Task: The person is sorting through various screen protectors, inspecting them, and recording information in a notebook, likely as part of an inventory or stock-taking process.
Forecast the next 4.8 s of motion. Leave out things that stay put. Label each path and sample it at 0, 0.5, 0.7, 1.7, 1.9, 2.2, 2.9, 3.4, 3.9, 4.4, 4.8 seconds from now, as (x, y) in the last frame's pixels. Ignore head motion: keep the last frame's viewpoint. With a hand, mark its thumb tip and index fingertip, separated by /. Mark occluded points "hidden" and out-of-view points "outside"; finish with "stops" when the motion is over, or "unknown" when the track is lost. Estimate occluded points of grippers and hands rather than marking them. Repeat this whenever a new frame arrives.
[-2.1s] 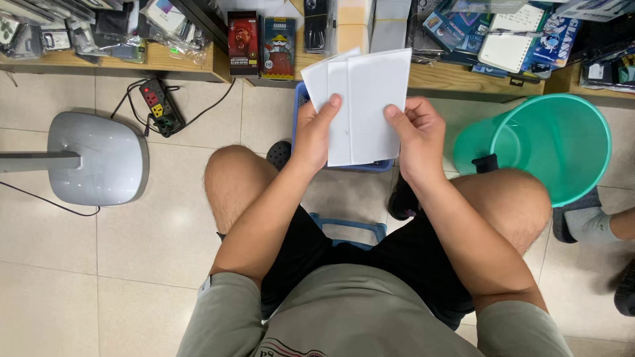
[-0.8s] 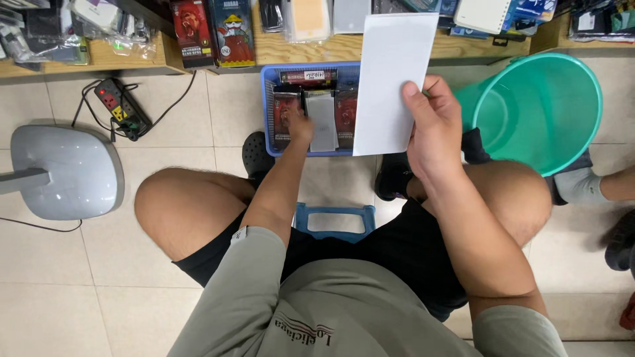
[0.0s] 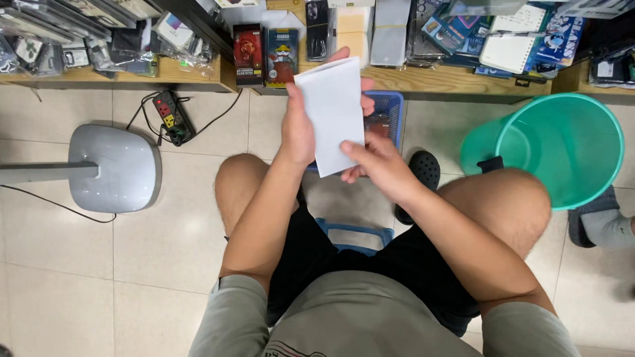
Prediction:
plain white paper sleeve: (333, 115) (348, 127) (350, 130) (367, 179) (373, 193) (377, 204) (376, 222) (367, 168) (358, 208) (345, 188) (353, 198)
black privacy screen protector: hidden (347, 82) (349, 78) (381, 117) (393, 135) (413, 134) (402, 140) (400, 130) (381, 135) (345, 106) (367, 123)
left hand: (287, 88)/(348, 53) (306, 97)/(383, 104) (312, 99)/(387, 109) (339, 123)/(405, 148) (349, 135)/(415, 166) (358, 147)/(423, 188) (359, 141)/(421, 161) (376, 160)/(393, 130) (349, 138)/(399, 141) (314, 112)/(366, 112) (328, 126)/(387, 132)
right hand: (344, 146)/(342, 151) (339, 168)/(345, 161) (340, 169)/(345, 160) (441, 124)/(396, 81) (441, 148)/(376, 105) (479, 126)/(420, 82) (466, 86)/(426, 70) (440, 82)/(409, 75) (441, 121)/(411, 73) (368, 198)/(342, 152) (408, 172)/(406, 112)

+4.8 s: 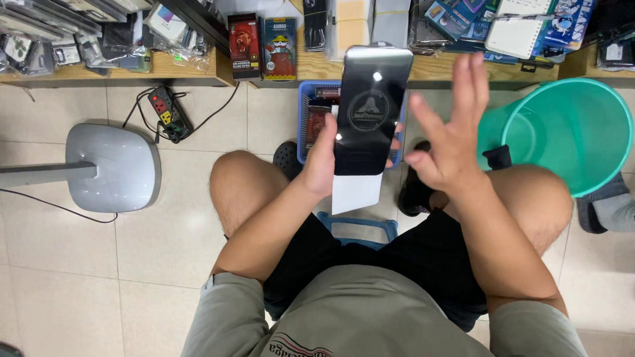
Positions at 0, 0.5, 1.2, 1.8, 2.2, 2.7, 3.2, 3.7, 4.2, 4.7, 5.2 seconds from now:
plain white paper sleeve: (356, 189) (360, 198) (344, 187) (332, 183) (341, 192) (354, 202) (350, 193) (350, 147) (341, 139) (338, 146) (346, 106)
black privacy screen protector: (369, 111) (388, 131) (356, 109) (325, 96) (357, 114) (381, 138) (374, 128) (428, 99) (417, 107) (407, 107) (442, 73)
left hand: (329, 115)/(391, 120) (360, 137)/(399, 140) (323, 115)/(373, 108) (294, 100)/(357, 101) (320, 116)/(378, 118) (353, 144)/(393, 127) (343, 140)/(386, 127) (350, 130)/(360, 92) (327, 115)/(339, 78) (323, 118)/(342, 83) (339, 113)/(343, 110)
right hand: (414, 162)/(412, 98) (399, 147)/(399, 81) (348, 200)/(330, 148) (352, 209)/(333, 159) (369, 194)/(350, 139) (392, 160)/(395, 87) (404, 126)/(415, 58) (488, 66)/(452, 23) (471, 56)/(421, 22) (457, 54)/(412, 25) (514, 35)/outside

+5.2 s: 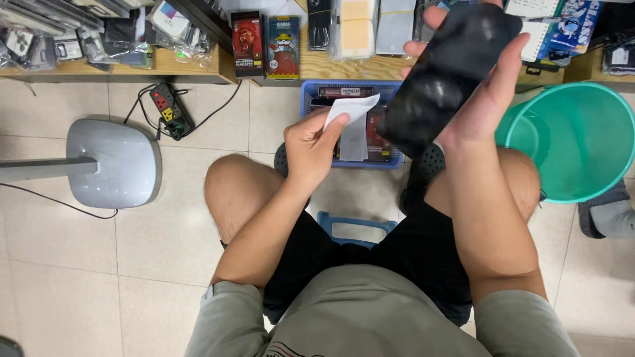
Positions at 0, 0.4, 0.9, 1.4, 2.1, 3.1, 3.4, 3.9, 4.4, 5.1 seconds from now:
plain white paper sleeve: (350, 110) (356, 110) (365, 117) (356, 140) (329, 118) (319, 124) stops
black privacy screen protector: (449, 79) (439, 65) (420, 76) (374, 83) hidden hidden hidden hidden hidden hidden
white paper sleeve with handwriting: (353, 141) (353, 141) (353, 141) (353, 141) (353, 141) (345, 119) (357, 128) (296, 100) (339, 146) (298, 152)
left hand: (343, 117)/(347, 114) (346, 121)/(351, 111) (357, 125)/(361, 113) (353, 118)/(360, 114) (316, 86)/(322, 93) (288, 86)/(270, 67) (300, 87)/(284, 67) (308, 72)/(318, 47) (295, 74)/(381, 72) (285, 79)/(366, 81)
right hand: (523, 43)/(481, 3) (507, 36)/(481, 11) (449, 55)/(476, 20) (401, 75)/(393, 43) (345, 116)/(344, 103) (341, 146)/(370, 130) (365, 143)/(387, 126) (368, 103)/(373, 100) (362, 145)/(357, 150) (354, 166)/(356, 163)

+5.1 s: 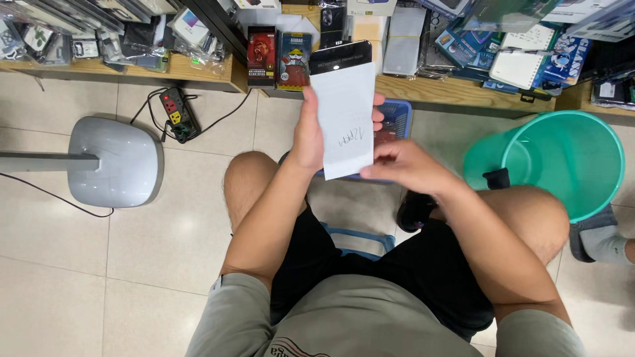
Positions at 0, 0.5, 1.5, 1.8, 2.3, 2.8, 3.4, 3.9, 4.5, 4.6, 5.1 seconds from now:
white paper sleeve with handwriting: (345, 122) (393, 185) (367, 206) (360, 197) (358, 194) (346, 188) (347, 189) (348, 200) (330, 183) (324, 184) (347, 187)
black privacy screen protector: (340, 57) (419, 124) (379, 149) (373, 143) (370, 141) (354, 129) (353, 130) (369, 146) (339, 117) (334, 115) (351, 126)
left hand: (304, 84)/(377, 91) (369, 134)/(437, 159) (350, 112)/(410, 123) (342, 111)/(400, 120) (340, 112)/(395, 119) (317, 96)/(383, 104) (317, 98)/(382, 115) (345, 116)/(394, 127) (301, 89)/(366, 99) (296, 86)/(357, 90) (317, 96)/(376, 109)
right hand: (360, 171)/(361, 169) (468, 132)/(408, 90) (436, 92)/(385, 75) (418, 148)/(418, 84) (404, 140)/(408, 82) (370, 187)/(350, 139) (376, 194)/(360, 144) (392, 151)/(389, 87) (338, 214)/(319, 172) (333, 218)/(316, 178) (382, 156)/(386, 100)

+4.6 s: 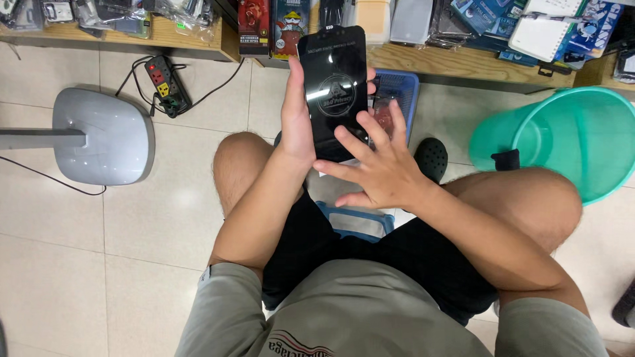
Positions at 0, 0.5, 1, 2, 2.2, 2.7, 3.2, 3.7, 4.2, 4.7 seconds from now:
white paper sleeve with handwriting: (323, 173) (349, 176) (327, 170) (351, 183) (353, 179) (358, 158) (368, 110) (352, 103) (364, 110) (379, 91)
black privacy screen protector: (335, 94) (355, 107) (335, 94) (367, 122) (372, 120) (379, 109) (416, 90) (470, 101) (466, 88) (492, 71)
left hand: (292, 59)/(363, 64) (317, 72)/(383, 88) (291, 61)/(362, 65) (330, 88)/(395, 98) (343, 90)/(398, 94) (362, 89)/(384, 70) (352, 86)/(371, 79) (334, 79)/(348, 73) (358, 87)/(365, 86) (367, 97)/(372, 88)
right hand: (333, 207)/(315, 164) (389, 142)/(396, 78) (338, 202)/(320, 157) (399, 129)/(411, 52) (393, 132)/(413, 56) (359, 133)/(403, 58) (402, 100)/(462, 29) (523, 92)/(464, 25) (528, 45)/(478, 12) (557, 68)/outside

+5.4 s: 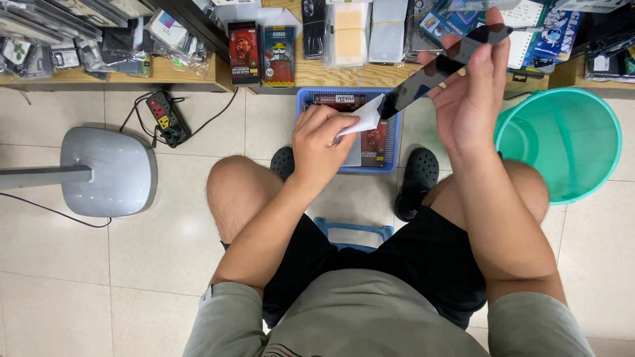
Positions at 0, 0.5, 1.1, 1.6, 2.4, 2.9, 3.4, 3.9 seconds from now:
white paper sleeve with handwriting: (364, 117) (372, 114) (372, 156) (369, 161) (331, 112) (346, 130) (327, 136) (327, 136)
black privacy screen protector: (442, 69) (415, 84) (430, 85) (411, 94) hidden hidden hidden hidden
plain white paper sleeve: (353, 151) (353, 151) (353, 151) (353, 151) (353, 151) (353, 151) (343, 140) (346, 132)
left hand: (352, 122)/(355, 122) (368, 125)/(366, 116) (371, 129)/(365, 145) (365, 122)/(371, 137) (300, 83)/(314, 95) (269, 74)/(259, 60) (267, 74)/(264, 61) (277, 76)/(271, 62)
right hand: (485, 49)/(491, 15) (426, 66)/(476, 25) (489, 28)/(472, 35) (455, 46)/(446, 52) (361, 107)/(354, 108) (355, 128)/(356, 132) (350, 143)/(349, 135) (342, 155)/(368, 145)

